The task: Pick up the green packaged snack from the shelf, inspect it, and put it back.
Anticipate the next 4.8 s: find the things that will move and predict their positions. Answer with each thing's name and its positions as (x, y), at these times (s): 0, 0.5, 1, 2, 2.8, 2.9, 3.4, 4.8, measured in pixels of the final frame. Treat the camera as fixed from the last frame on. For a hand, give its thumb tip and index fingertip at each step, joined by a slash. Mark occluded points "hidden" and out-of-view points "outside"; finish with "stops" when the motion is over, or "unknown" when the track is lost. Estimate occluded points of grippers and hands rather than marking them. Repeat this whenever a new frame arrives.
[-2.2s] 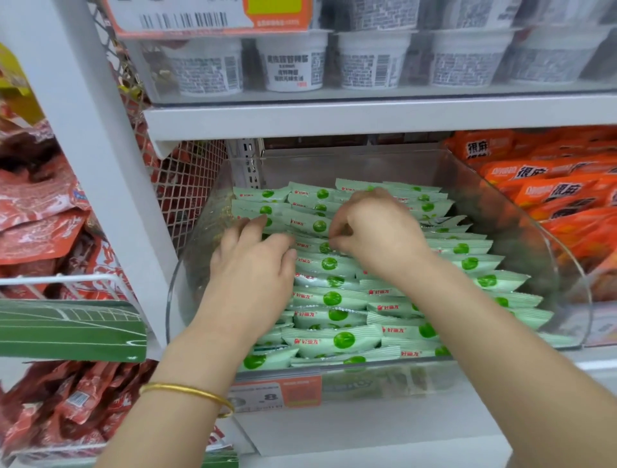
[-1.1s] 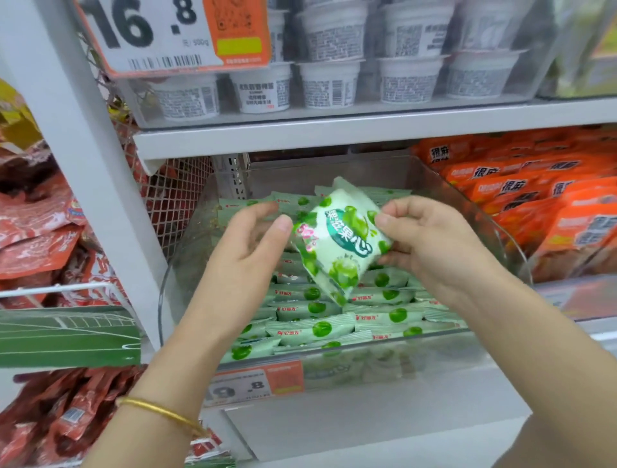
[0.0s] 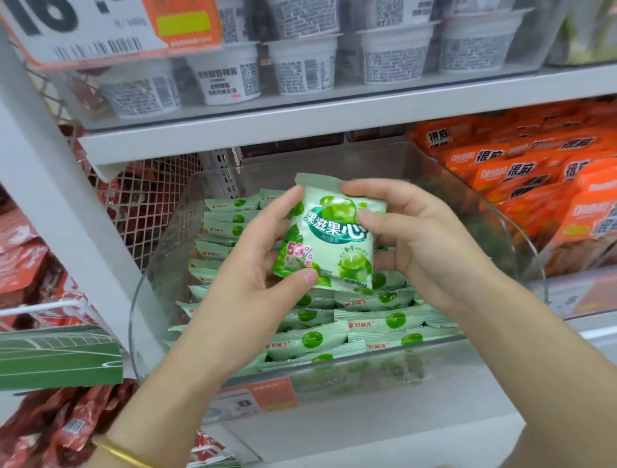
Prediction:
green apple candy packet: (330, 236) (305, 221) (325, 240) (287, 211) (280, 238) (282, 238) (286, 250) (293, 254)
left hand: (322, 271)/(315, 188) (286, 231)/(290, 196) (324, 269)/(295, 190) (233, 239)/(235, 199) (235, 245)/(256, 196) (240, 244)/(264, 205) (267, 244)/(269, 237) (268, 249)/(268, 239)
right hand: (353, 218)/(341, 193) (359, 178)/(340, 200) (346, 212)/(335, 200) (287, 209)/(321, 210) (279, 235)/(288, 213) (284, 234)/(292, 216) (295, 243)/(295, 237) (301, 222)/(301, 226)

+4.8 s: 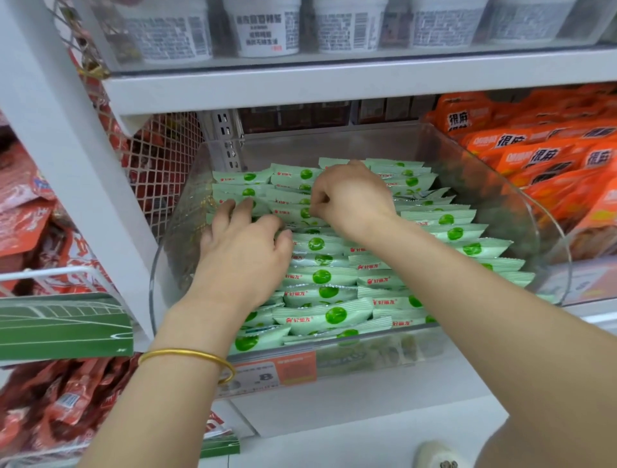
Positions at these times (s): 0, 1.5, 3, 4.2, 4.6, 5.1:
green apple candy packet: (297, 212) (396, 204) (366, 206) (293, 202) (299, 207) (303, 215)
left hand: (285, 225)/(282, 215) (392, 249)/(391, 139) (335, 201)/(296, 141) (284, 226)/(269, 205) (289, 210)/(287, 173) (290, 215)/(284, 188)
right hand: (316, 199)/(315, 204) (417, 182)/(406, 155) (396, 193)/(398, 173) (301, 198)/(306, 188) (301, 209)/(306, 203) (306, 210)/(314, 206)

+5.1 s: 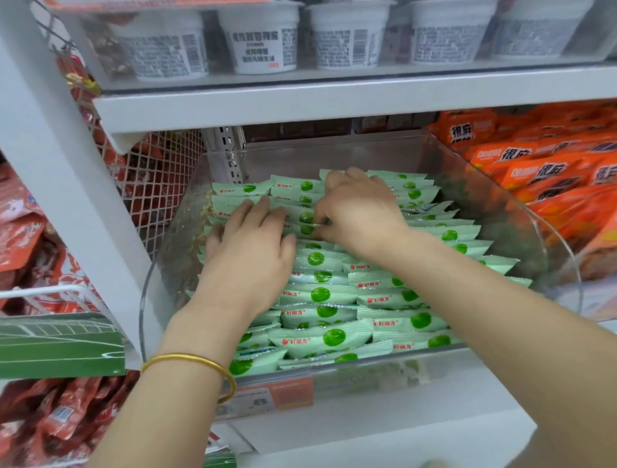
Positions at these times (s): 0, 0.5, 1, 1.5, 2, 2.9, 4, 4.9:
green apple candy packet: (299, 215) (296, 215) (299, 193) (361, 236) (378, 228) (402, 209) (398, 216) (349, 230)
left hand: (289, 229)/(283, 201) (288, 229)/(283, 204) (289, 231)/(275, 205) (319, 193)/(321, 178) (382, 256)/(365, 171) (374, 244)/(370, 186) (390, 248)/(399, 178) (304, 209)/(282, 184)
right hand: (306, 223)/(314, 219) (311, 204)/(316, 204) (317, 171)/(316, 176) (403, 206)/(411, 209) (427, 189)/(420, 154) (416, 210)/(439, 176) (408, 218)/(409, 193) (417, 247)/(390, 186)

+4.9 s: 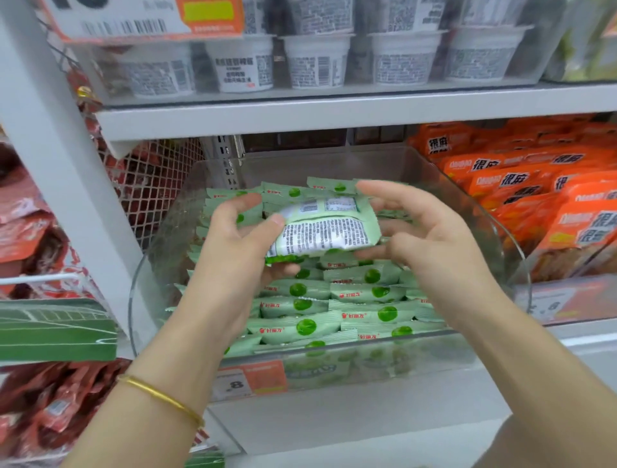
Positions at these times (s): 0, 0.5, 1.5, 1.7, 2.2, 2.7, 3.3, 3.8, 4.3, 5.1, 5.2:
green apple candy packet: (320, 230) (316, 199) (283, 202) (277, 214) (289, 222) (291, 223) (279, 224) (286, 224) stops
green apple candy packet: hidden hidden hidden hidden hidden hidden hidden hidden (286, 211) (294, 196) (284, 199)
left hand: (281, 211)/(263, 188) (263, 225)/(270, 199) (264, 244)/(263, 232) (263, 243)/(261, 230) (278, 229)/(276, 193) (285, 231)/(281, 200) (266, 229)/(265, 202) (273, 228)/(274, 199) (281, 227)/(281, 206) (278, 231)/(272, 216) (273, 230)/(265, 214)
right hand: (384, 246)/(355, 190) (335, 204)/(341, 193) (306, 198)/(300, 179) (295, 219)/(292, 203) (288, 221)/(308, 217) (298, 219)/(306, 212) (279, 217)/(292, 206) (282, 212)/(298, 217) (297, 207)/(302, 207) (302, 174)/(300, 176) (290, 185)/(289, 186)

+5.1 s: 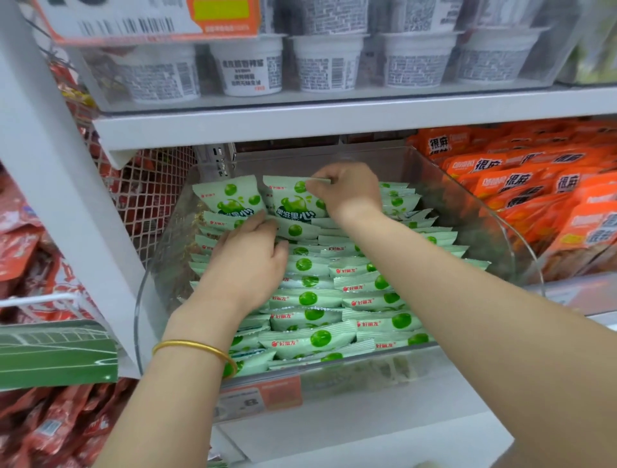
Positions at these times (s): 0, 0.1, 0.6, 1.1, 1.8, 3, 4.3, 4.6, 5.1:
green apple candy packet: (297, 200) (286, 203) (301, 183) (353, 179) (348, 241) (347, 225) (325, 233) (324, 219) (301, 190)
left hand: (283, 237)/(275, 221) (277, 236)/(267, 219) (273, 225)/(256, 196) (276, 222)/(265, 201) (341, 261)/(339, 173) (371, 275)/(329, 202) (285, 212)/(273, 206) (293, 200)/(292, 205) (269, 217)/(256, 191)
right hand: (305, 177)/(302, 179) (292, 188)/(291, 189) (324, 155)/(322, 155) (388, 170)/(388, 171) (373, 191)/(373, 196) (383, 194)/(370, 192) (380, 237)/(351, 203) (345, 222)/(338, 195) (309, 184)/(315, 178)

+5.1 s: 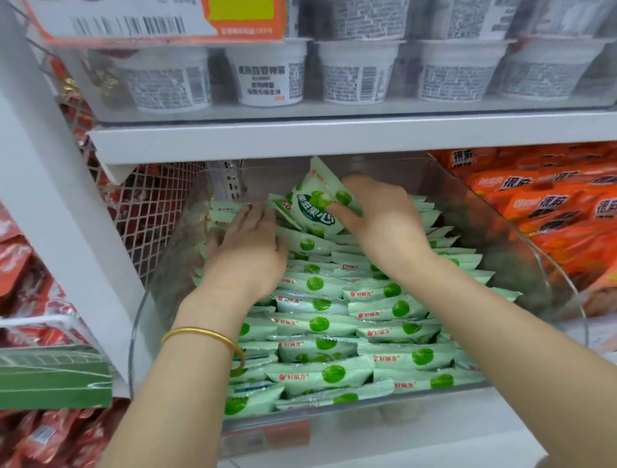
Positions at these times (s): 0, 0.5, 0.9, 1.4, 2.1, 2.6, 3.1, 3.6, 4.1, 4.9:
green apple candy packet: (316, 203) (294, 217) (302, 224) (296, 227) hidden hidden hidden hidden hidden hidden
green apple candy packet: hidden hidden (295, 205) (295, 205) (295, 205) (295, 205) (296, 208) (308, 192) (366, 229) (413, 271)
left hand: (280, 229)/(267, 199) (274, 228)/(263, 182) (280, 231)/(281, 195) (278, 232)/(279, 183) (290, 236)/(286, 208) (293, 237)/(291, 205) (292, 237)/(292, 205) (291, 238)/(290, 204) (313, 209)/(304, 184) (372, 307)/(384, 210)
right hand: (325, 196)/(331, 190) (297, 223)/(302, 215) (304, 225)/(320, 230) (300, 239)/(300, 225) (303, 237)/(298, 228) (310, 210)/(312, 206) (312, 202)/(309, 206) (338, 166)/(337, 168) (400, 201)/(402, 198) (422, 229)/(413, 193)

